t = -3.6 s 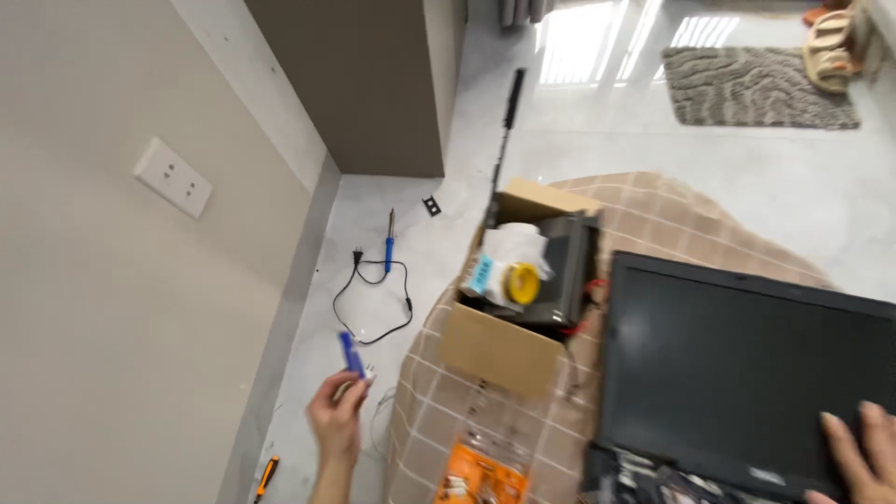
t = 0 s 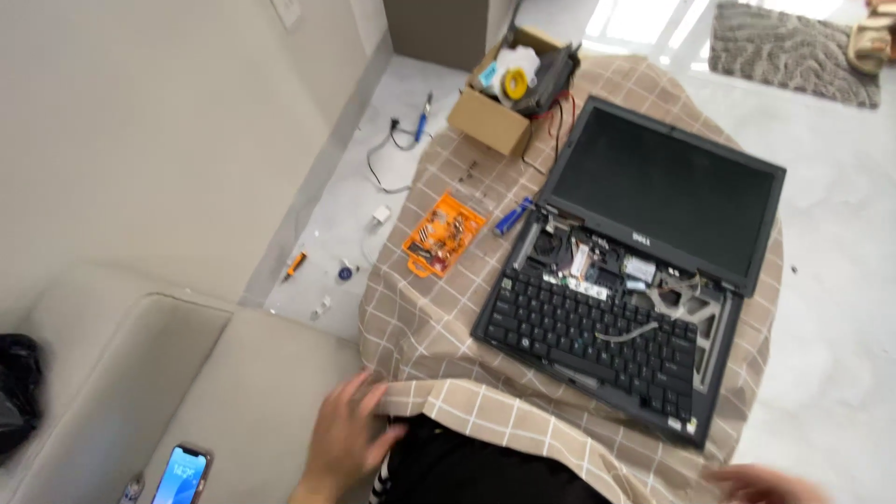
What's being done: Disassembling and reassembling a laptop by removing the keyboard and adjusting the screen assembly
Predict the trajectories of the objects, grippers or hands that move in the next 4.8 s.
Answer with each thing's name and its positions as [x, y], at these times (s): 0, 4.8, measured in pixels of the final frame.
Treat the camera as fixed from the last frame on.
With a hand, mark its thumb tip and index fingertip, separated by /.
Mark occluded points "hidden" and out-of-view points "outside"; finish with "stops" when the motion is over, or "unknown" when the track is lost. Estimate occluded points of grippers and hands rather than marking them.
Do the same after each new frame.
black laptop keyboard: [591, 340] [570, 329]

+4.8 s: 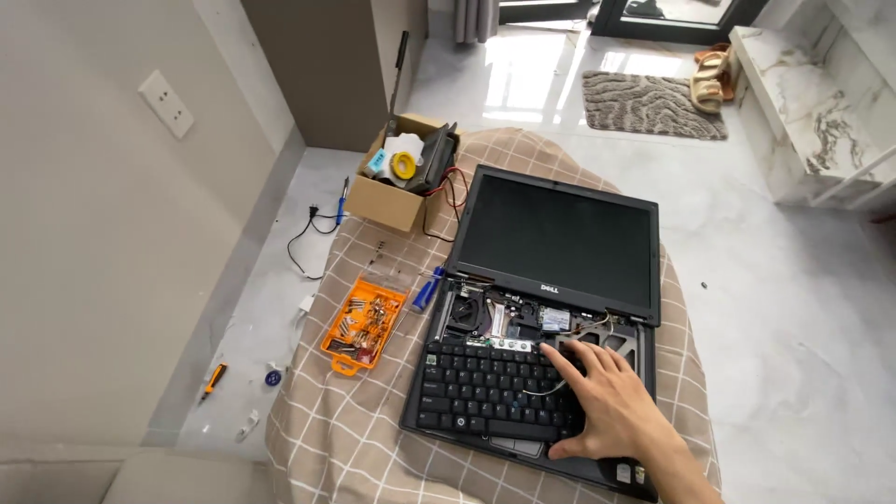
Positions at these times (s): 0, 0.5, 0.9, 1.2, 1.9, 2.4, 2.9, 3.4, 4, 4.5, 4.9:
black laptop keyboard: [504, 392] [529, 359] [534, 306] [526, 312] [545, 336] [545, 337] [542, 337] [532, 339] stops
white antenna wire: [549, 391] [549, 391] [549, 391] [549, 391] [549, 391] [605, 386] [660, 382] [645, 389] [613, 381] [590, 375] [574, 371]
right hand: [548, 459]/[542, 344] [579, 416]/[593, 318] [572, 363]/[603, 276] [560, 373]/[595, 281] [591, 351]/[665, 307] [596, 362]/[651, 324] [596, 388]/[674, 347] [590, 445]/[644, 390] [585, 401]/[623, 338] [562, 370]/[591, 314] [586, 341]/[624, 297]

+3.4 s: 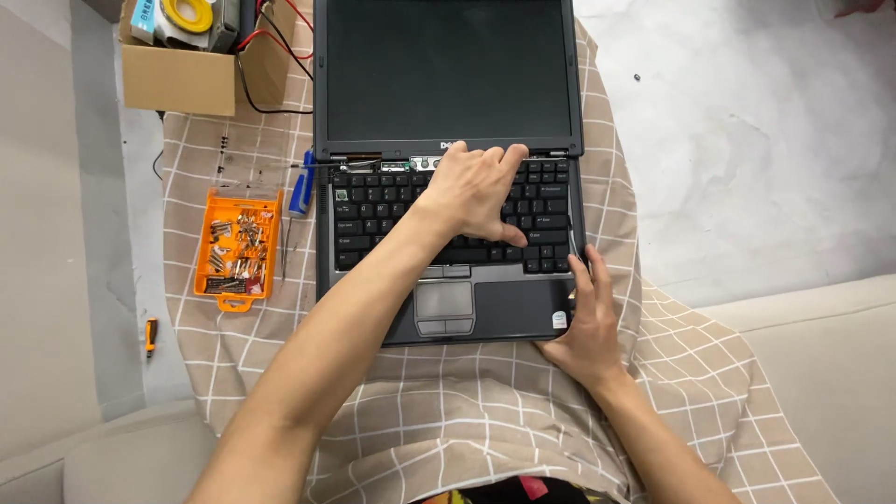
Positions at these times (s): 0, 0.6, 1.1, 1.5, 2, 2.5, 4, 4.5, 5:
black laptop keyboard: [451, 217] [451, 220] [456, 216] [452, 224] [456, 225] [458, 202] [449, 346] stops
display cable with connector: hidden hidden hidden hidden hidden hidden [478, 170] [495, 150] [486, 146]
white antenna wire: [574, 245] [540, 241] [518, 239] [502, 237] stops
left hand: [523, 251]/[521, 150] [527, 237]/[523, 147] [438, 183]/[445, 148] [342, 194]/[344, 168] [339, 179]/[332, 159] [335, 151]/[330, 152] [445, 192]/[455, 185] [480, 152]/[490, 142] [472, 144]/[480, 138]
right hand: [522, 324]/[568, 256] [503, 290]/[536, 203] [475, 258]/[497, 180] [496, 216]/[534, 146] [515, 155]/[530, 167] [560, 145]/[572, 122] [482, 163]/[476, 160] [509, 141]/[507, 140] [492, 140]/[492, 136]

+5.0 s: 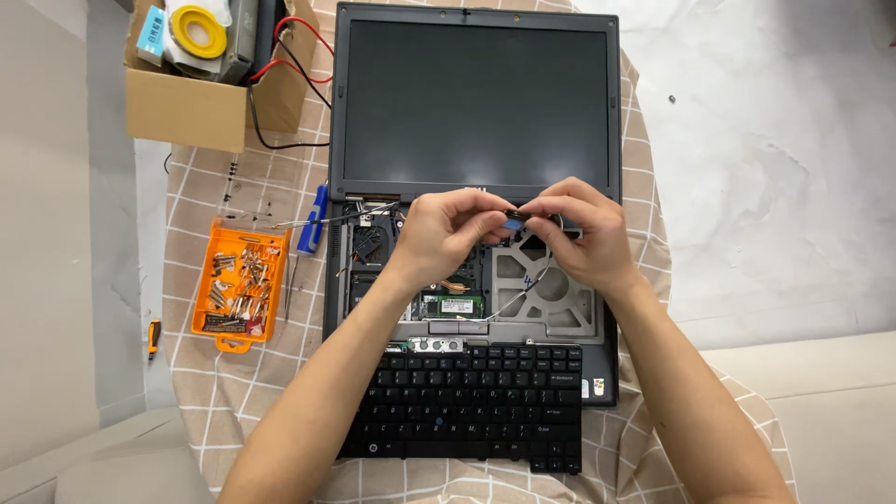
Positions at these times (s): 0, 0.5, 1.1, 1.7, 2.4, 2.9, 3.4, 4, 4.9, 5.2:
display cable with connector: [518, 220] [513, 216] [514, 224] [517, 223] [501, 243] [502, 249] [503, 248] [509, 246] hidden hidden
left hand: [503, 218]/[512, 209] [501, 202]/[508, 222] [503, 223]/[514, 211] [511, 224]/[515, 206] [491, 243]/[494, 239] [489, 242]/[488, 247] [493, 245]/[483, 240] [489, 231]/[484, 241] [480, 239]/[481, 239] [482, 243]/[480, 230]
right hand: [526, 214]/[527, 210] [521, 215]/[521, 219] [519, 227]/[523, 214] [517, 226]/[519, 212] [514, 243]/[510, 243] [516, 241]/[517, 251] [520, 251]/[514, 256] [524, 254]/[528, 262] [507, 249]/[508, 244] [505, 238]/[513, 233]

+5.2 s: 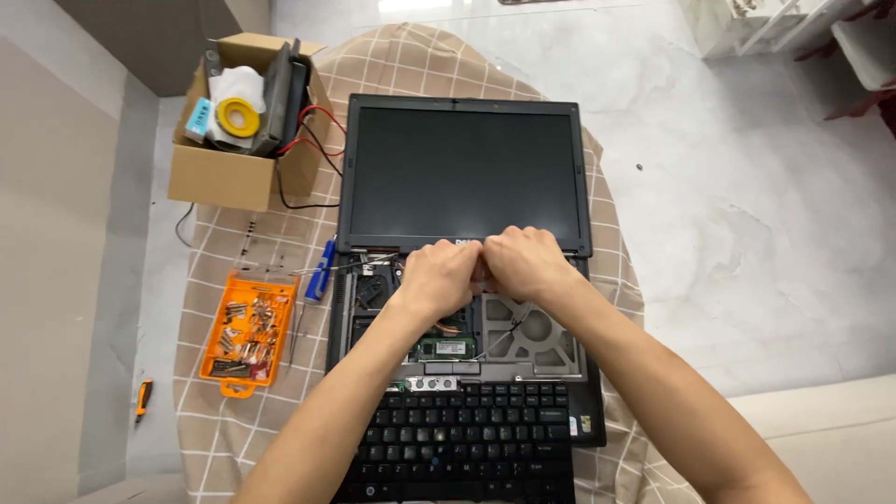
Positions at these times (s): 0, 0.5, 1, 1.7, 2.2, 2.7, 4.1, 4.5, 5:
white antenna wire: [511, 329] [511, 329] [511, 329] hidden hidden [480, 328] [476, 334] [493, 348] [513, 352]
thin black antenna wire: [336, 266] [336, 266] [336, 266] [358, 268] [381, 273] [338, 269] stops
left hand: [471, 284]/[468, 273] [482, 252]/[486, 250] [480, 260]/[481, 256] [357, 291]/[349, 267] [366, 297]/[376, 286] [414, 328]/[429, 316] [439, 293]/[438, 305] [477, 356]/[478, 357] [498, 339]/[491, 345]
right hand: [491, 280]/[498, 275] [498, 283]/[507, 266] [491, 285]/[499, 270] [458, 347]/[469, 299] [456, 341]/[459, 302] [500, 318]/[491, 323] [472, 348]/[469, 330] [508, 335]/[503, 338] [532, 357]/[529, 345]

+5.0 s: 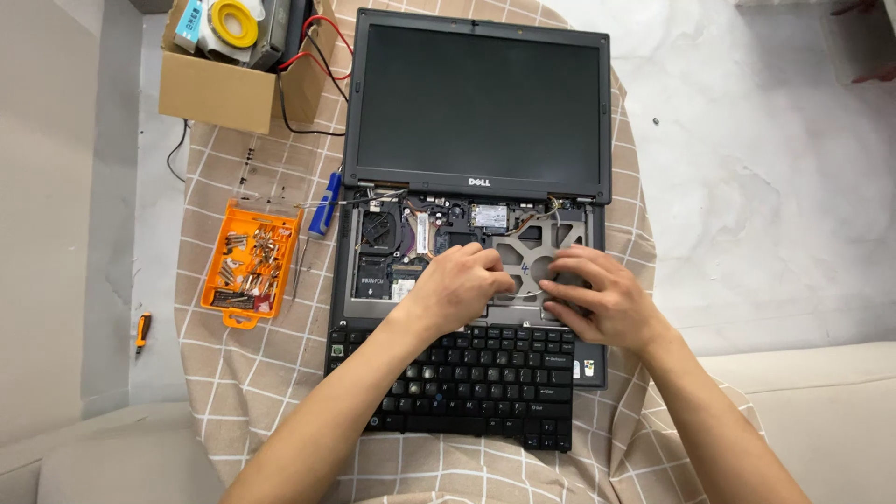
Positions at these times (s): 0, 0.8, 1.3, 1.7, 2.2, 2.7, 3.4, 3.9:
white antenna wire: [526, 295] [547, 281] [559, 304] [554, 290] [548, 270] [541, 250] stops
thin black antenna wire: [343, 202] [343, 202] [343, 202] [343, 202] [384, 214] [383, 219] [398, 233] [405, 243]
left hand: [509, 283]/[501, 289] [511, 279]/[507, 286] [494, 285]/[515, 287] [301, 240]/[314, 200] [370, 238]/[385, 229] [378, 237]/[380, 227] [371, 256]/[380, 254] [379, 266]/[390, 268]
right hand: [546, 301]/[543, 288] [544, 263]/[544, 233] [578, 250]/[557, 210] [560, 251]/[543, 220] [500, 234]/[527, 193] [392, 230]/[380, 230] [407, 248]/[405, 257] [407, 276]/[403, 261]

